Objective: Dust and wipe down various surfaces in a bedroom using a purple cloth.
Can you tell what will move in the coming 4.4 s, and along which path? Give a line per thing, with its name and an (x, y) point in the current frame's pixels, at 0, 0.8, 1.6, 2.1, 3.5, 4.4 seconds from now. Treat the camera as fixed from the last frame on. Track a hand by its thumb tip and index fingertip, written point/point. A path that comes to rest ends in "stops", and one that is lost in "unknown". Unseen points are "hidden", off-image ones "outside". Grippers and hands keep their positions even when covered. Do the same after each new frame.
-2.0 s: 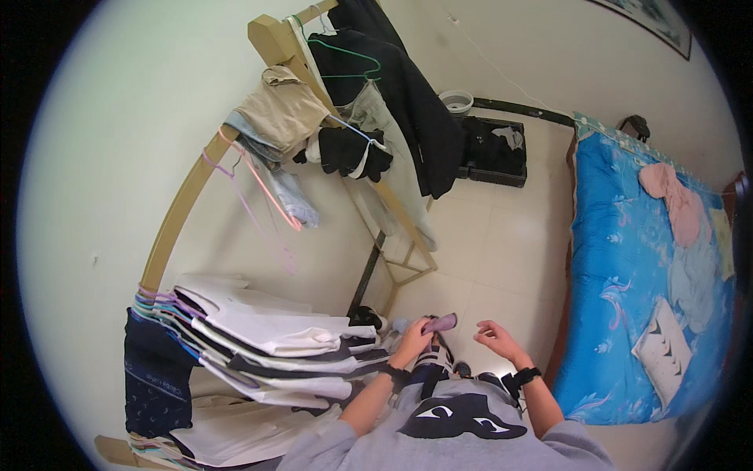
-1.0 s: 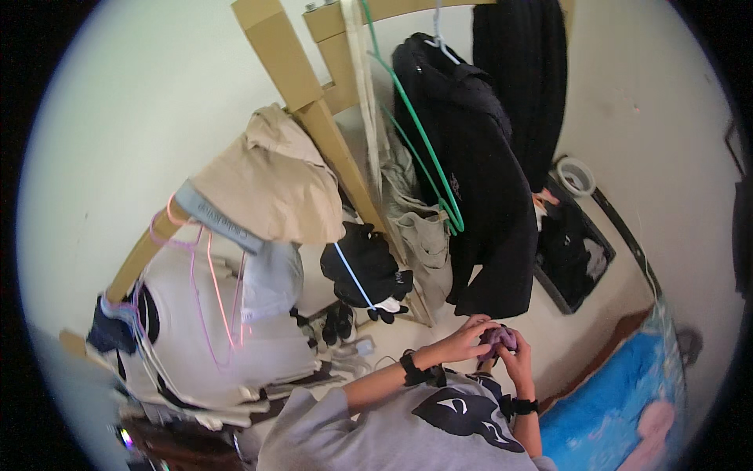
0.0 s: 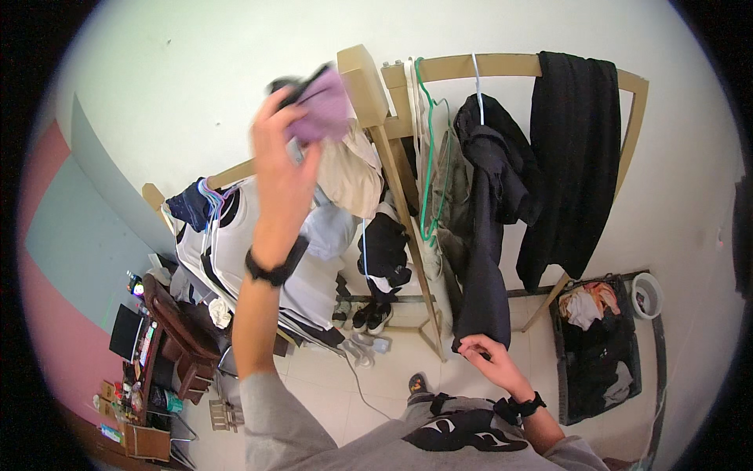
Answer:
purple cloth: (315, 106) (339, 37) (370, 45) (380, 82) (561, 396) (650, 421)
left hand: (333, 126)/(327, 98) (326, 46)/(318, 26) (342, 30)/(344, 39) (381, 65)/(388, 55) (560, 392)/(567, 381) (651, 410)/(654, 409)
right hand: (468, 353)/(463, 345) (484, 353)/(481, 348) (471, 356)/(468, 350) (482, 361)/(479, 355) (571, 400)/(560, 390) (648, 428)/(648, 425)

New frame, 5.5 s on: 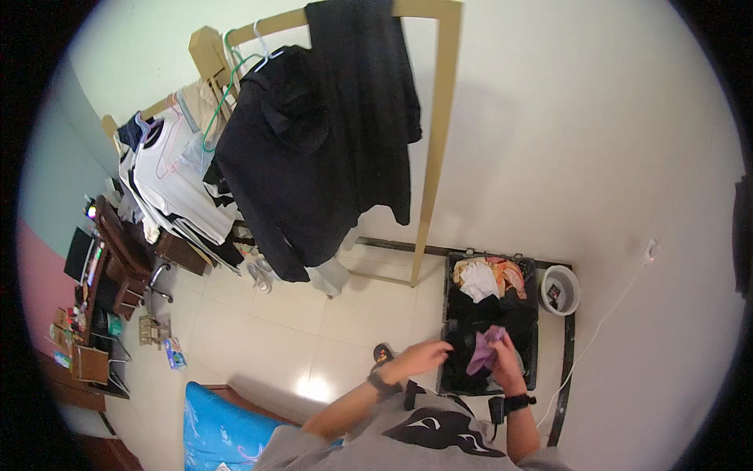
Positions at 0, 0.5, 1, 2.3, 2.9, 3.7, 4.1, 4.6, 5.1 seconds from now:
purple cloth: (485, 349) (460, 120) (495, 224) (251, 326) (219, 303) (176, 298) (157, 275) (111, 213) (125, 238)
left hand: (443, 359)/(448, 350) (316, 380)/(317, 382) (370, 416)/(367, 415) (280, 446)/(284, 446) (214, 408)/(219, 410) (160, 380)/(164, 383) (137, 349)/(139, 353) (122, 314)/(126, 318) (117, 296)/(120, 297)
right hand: (494, 340)/(493, 326) (479, 122)/(478, 113) (473, 218)/(474, 213) (248, 324)/(250, 321) (214, 298)/(217, 297) (174, 295)/(175, 293) (154, 269)/(159, 266) (111, 216)/(113, 210) (124, 235)/(125, 232)

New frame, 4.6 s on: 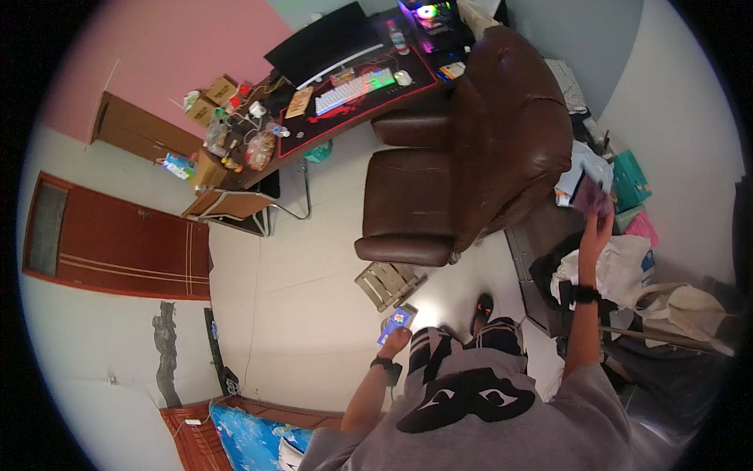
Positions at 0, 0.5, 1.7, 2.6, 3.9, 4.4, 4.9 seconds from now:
purple cloth: (591, 197) (546, 241) (552, 227) hidden (409, 261) (318, 241) (216, 250)
left hand: (407, 332)/(407, 335) (415, 270)/(416, 270) (417, 271)/(419, 276) (426, 322)/(427, 320) (394, 395)/(401, 397) (266, 332)/(270, 332) (217, 257)/(212, 251)
right hand: (589, 209)/(599, 194) (552, 237)/(555, 230) (546, 228)/(558, 227) (533, 283)/(533, 271) (404, 258)/(409, 249) (312, 242)/(318, 235) (213, 249)/(219, 249)

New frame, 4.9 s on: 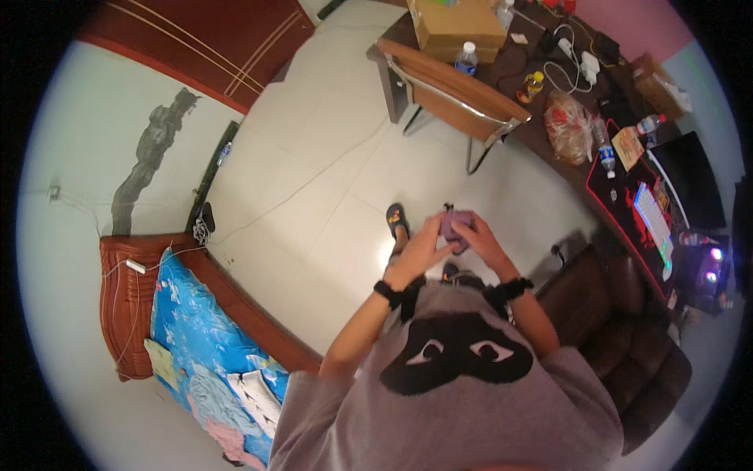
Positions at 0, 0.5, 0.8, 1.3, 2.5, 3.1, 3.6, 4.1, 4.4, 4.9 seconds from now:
purple cloth: (455, 227) (394, 116) (395, 75) (399, 79) (471, 113) (396, 71) (489, 123) (451, 104) (406, 79) (416, 84)
left hand: (453, 247)/(442, 213) (391, 117)/(389, 108) (394, 72)/(387, 71) (409, 75)/(396, 79) (472, 105)/(465, 108) (405, 70)/(402, 70) (493, 113)/(492, 117) (440, 102)/(432, 103) (397, 77)/(386, 83) (412, 79)/(405, 83)
right hand: (455, 224)/(453, 218) (480, 148)/(486, 140) (518, 109)/(529, 100) (515, 126)/(513, 112) (516, 123)/(515, 112) (512, 119)/(511, 109) stops

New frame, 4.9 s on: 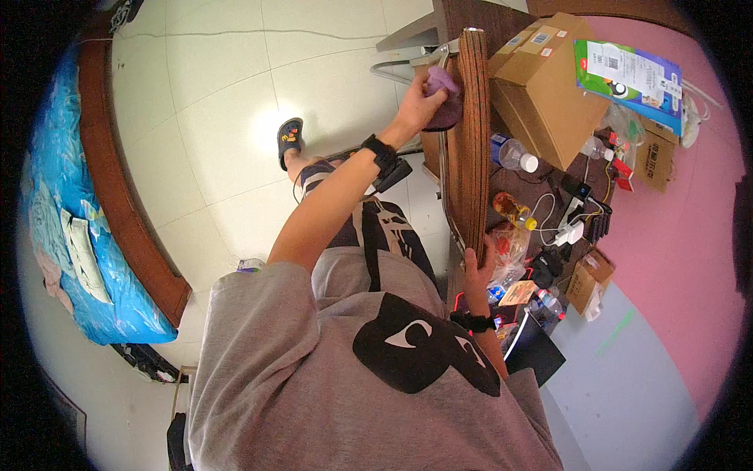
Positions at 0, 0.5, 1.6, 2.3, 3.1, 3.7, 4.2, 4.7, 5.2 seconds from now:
purple cloth: (442, 97) (445, 203) (468, 42) (478, 218) (422, 320) (417, 336) (498, 320) (465, 301) (488, 296)
left hand: (446, 91)/(434, 78) (450, 205)/(457, 186) (470, 28)/(478, 6) (450, 219)/(476, 220) (409, 309)/(426, 303) (413, 330)/(428, 326) (397, 282)/(397, 273) (309, 264)/(304, 260) (360, 263)/(358, 257)
right hand: (470, 249)/(480, 235) (466, 250)/(479, 234) (462, 248)/(471, 235) (460, 241)/(475, 228) (409, 337)/(436, 333) (414, 341)/(422, 334) (491, 319)/(498, 323) (460, 304)/(470, 302) (483, 298)/(493, 297)

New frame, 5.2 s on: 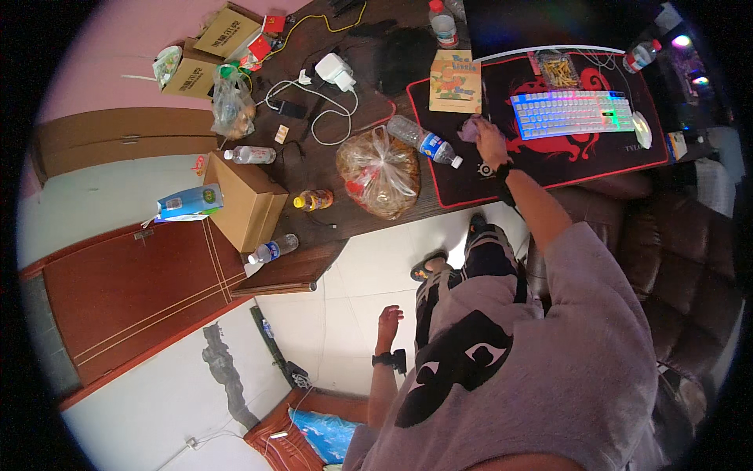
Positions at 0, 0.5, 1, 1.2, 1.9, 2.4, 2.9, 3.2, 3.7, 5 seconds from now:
purple cloth: (473, 130) (483, 174) (452, 129) (468, 155) (495, 220) (345, 251) (304, 279) (278, 293) (232, 297) (188, 267)
left hand: (394, 310)/(398, 306) (413, 329)/(416, 327) (401, 319)/(405, 316) (407, 324)/(411, 323) (395, 305)/(398, 302) (372, 323)/(373, 319) (394, 350)/(400, 350) (400, 351)/(404, 350) (331, 352)/(337, 350) (188, 270)/(192, 260)
right hand: (478, 136)/(474, 120) (486, 186)/(485, 165) (461, 140)/(444, 132) (477, 166)/(462, 156) (498, 220)/(493, 211) (353, 259)/(345, 244) (308, 280)/(295, 275) (278, 290)/(266, 286) (233, 296)/(225, 292) (189, 264)/(184, 261)

